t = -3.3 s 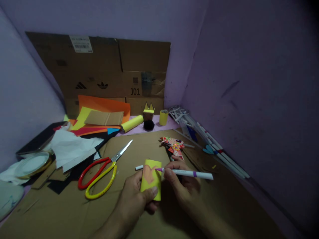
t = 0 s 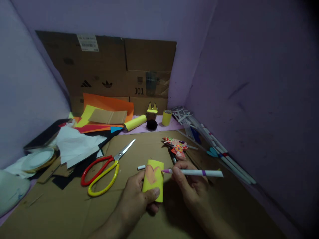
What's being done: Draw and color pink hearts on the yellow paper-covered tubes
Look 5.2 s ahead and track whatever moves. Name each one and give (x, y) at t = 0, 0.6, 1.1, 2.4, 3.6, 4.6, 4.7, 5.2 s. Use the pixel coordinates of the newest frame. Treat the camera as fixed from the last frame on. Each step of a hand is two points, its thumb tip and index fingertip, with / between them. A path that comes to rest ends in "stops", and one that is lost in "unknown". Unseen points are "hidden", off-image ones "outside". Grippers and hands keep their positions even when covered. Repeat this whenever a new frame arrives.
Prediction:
white marker with pink tip and band: (192, 173) (191, 173) (192, 173) (186, 177) (190, 175) (189, 177) (187, 178) (187, 180)
right hand: (175, 168)/(173, 176) (175, 169)/(173, 177) (175, 168)/(172, 176) (168, 174)/(164, 179) (172, 169)/(169, 174) (170, 172)/(167, 176) (167, 175)/(165, 179) (168, 175)/(164, 178)

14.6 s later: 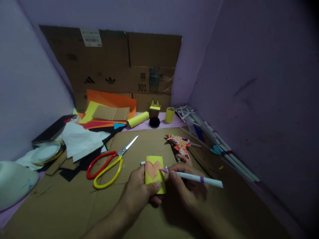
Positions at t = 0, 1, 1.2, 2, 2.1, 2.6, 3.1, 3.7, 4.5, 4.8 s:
white marker with pink tip and band: (191, 177) (193, 178) (192, 176) (193, 176) (193, 176) (189, 180) stops
right hand: (171, 172)/(168, 175) (172, 172)/(169, 176) (172, 170)/(170, 175) (173, 169)/(170, 172) (172, 170)/(170, 174) (168, 176)/(166, 179) (168, 175)/(164, 179) (167, 178)/(164, 181) (168, 177)/(164, 179) (169, 176)/(165, 178)

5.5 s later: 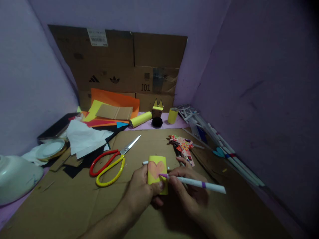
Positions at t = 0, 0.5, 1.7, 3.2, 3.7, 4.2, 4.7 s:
white marker with pink tip and band: (192, 182) (198, 178) (195, 182) (192, 182) (194, 180) (194, 180) (196, 178)
right hand: (171, 177)/(169, 181) (178, 170)/(175, 174) (173, 176)/(171, 182) (172, 177)/(169, 184) (173, 175)/(171, 182) (174, 176)/(171, 183) (176, 172)/(174, 179)

